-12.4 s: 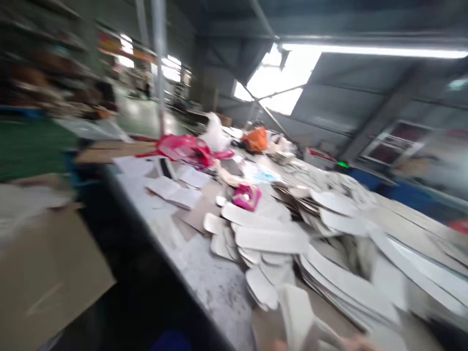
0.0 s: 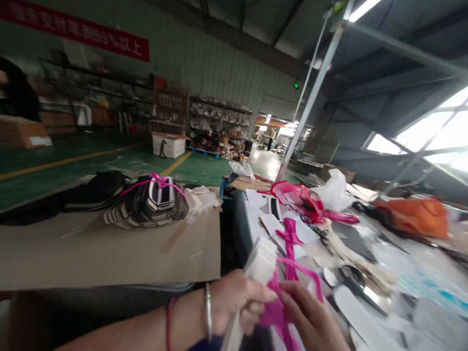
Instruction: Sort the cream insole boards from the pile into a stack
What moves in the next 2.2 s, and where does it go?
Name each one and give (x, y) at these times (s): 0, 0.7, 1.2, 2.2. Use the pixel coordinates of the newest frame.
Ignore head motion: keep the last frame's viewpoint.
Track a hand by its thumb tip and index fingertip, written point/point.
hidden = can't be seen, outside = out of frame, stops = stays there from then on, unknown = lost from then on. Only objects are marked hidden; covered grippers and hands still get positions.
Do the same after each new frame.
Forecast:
stack of cream insole boards: (249, 292) (223, 342) (204, 319) (182, 310)
knotted pink fabric strip: (282, 302) outside (249, 314) (229, 308)
left hand: (282, 303)/(265, 301) (266, 328)/(245, 333) (231, 312)/(215, 324) (210, 301)/(191, 318)

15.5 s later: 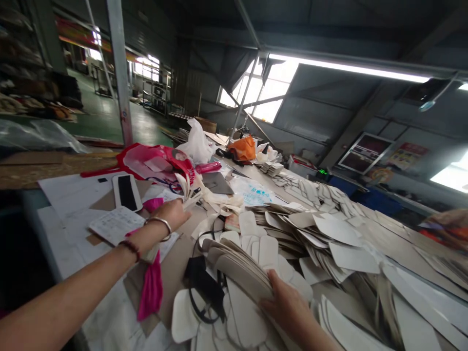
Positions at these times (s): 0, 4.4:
stack of cream insole boards: (249, 281) outside
cream fabric strip: (192, 195) (183, 260)
left hand: (193, 210)/(186, 210) outside
right hand: (270, 303)/(266, 280) (270, 284)/(269, 265)

